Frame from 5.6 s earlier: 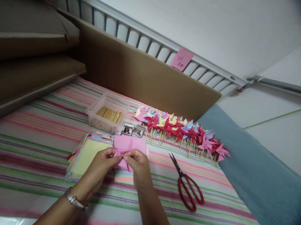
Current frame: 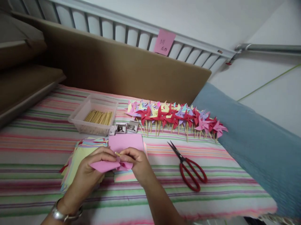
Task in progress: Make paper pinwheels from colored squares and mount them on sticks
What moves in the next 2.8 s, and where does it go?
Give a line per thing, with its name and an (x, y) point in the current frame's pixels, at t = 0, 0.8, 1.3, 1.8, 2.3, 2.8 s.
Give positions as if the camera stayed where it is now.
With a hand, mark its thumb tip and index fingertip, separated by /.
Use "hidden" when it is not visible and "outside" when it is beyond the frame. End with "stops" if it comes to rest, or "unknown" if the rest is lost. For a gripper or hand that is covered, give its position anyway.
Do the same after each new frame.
left hand: (114, 162)/(117, 163) (109, 162)/(112, 162) stops
right hand: (120, 157)/(119, 158) (118, 157)/(114, 161) (117, 157)/(113, 162) stops

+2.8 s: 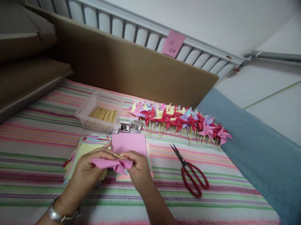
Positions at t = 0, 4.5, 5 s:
pink paper pinwheel: (114, 164) hidden (191, 121)
wooden stick: (120, 157) hidden (190, 135)

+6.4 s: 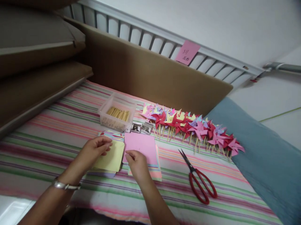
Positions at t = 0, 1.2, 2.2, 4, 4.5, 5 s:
yellow paper square: (110, 156) (121, 147) (122, 146) hidden (106, 126) (101, 125)
red-handled scissors: (192, 170) (192, 170) (192, 170) (192, 170) (194, 177) (168, 172)
left hand: (114, 144)/(113, 142) (104, 134)/(102, 131) (114, 137)/(116, 137) unknown
right hand: (127, 154)/(124, 151) (129, 149)/(130, 154) (133, 149)/(132, 153) (176, 157)/(173, 155) (201, 192)/(200, 179) unknown

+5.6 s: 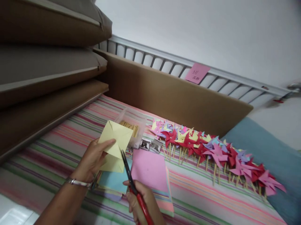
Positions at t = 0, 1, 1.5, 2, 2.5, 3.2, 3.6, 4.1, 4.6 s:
yellow paper square: (115, 139) (126, 146) (126, 146) (119, 143) (144, 175) (122, 149) (120, 152) (125, 155) (125, 155)
red-handled scissors: (134, 187) (139, 189) (138, 188) (153, 183) (167, 175) (147, 190) (142, 194) stops
left hand: (117, 141)/(118, 138) (127, 147)/(128, 144) (128, 148)/(129, 144) (121, 146)/(121, 142) (145, 170)/(147, 164) (127, 150)/(127, 145) (123, 153)/(126, 149) (128, 156)/(130, 150) (128, 156)/(129, 152)
right hand: (125, 190)/(123, 185) (128, 192)/(128, 187) (128, 191)/(128, 189) (145, 187)/(143, 173) (154, 180)/(157, 170) (138, 196)/(137, 183) (134, 205)/(132, 197) (136, 203)/(134, 194) (134, 204)/(134, 197)

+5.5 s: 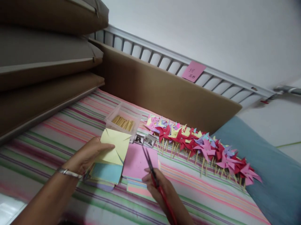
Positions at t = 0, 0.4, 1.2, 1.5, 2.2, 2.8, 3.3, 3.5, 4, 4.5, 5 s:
yellow paper square: (114, 146) (138, 178) (123, 143) (120, 145) (121, 149) (121, 149) (119, 148) (115, 146) (143, 174) (133, 150) (121, 146)
red-handled scissors: (154, 178) (158, 172) (151, 175) (141, 183) (137, 187) (137, 187) (138, 189) (152, 186) (164, 171) (154, 171) (141, 188)
left hand: (117, 147)/(119, 145) (139, 176)/(142, 175) (129, 145)/(127, 140) (125, 146)/(124, 143) (124, 149)/(125, 146) (124, 151)/(127, 146) (122, 148)/(124, 144) (118, 149)/(121, 144) (143, 171)/(145, 171) (137, 152)/(136, 148) (123, 147)/(124, 144)
right hand: (147, 184)/(144, 174) (148, 177)/(150, 166) (141, 176)/(142, 165) (133, 191)/(131, 180) (129, 196)/(127, 188) (128, 195)/(127, 188) (131, 198)/(129, 191) (146, 194)/(143, 187) (153, 174)/(154, 162) (146, 173)/(146, 165) (133, 193)/(131, 191)

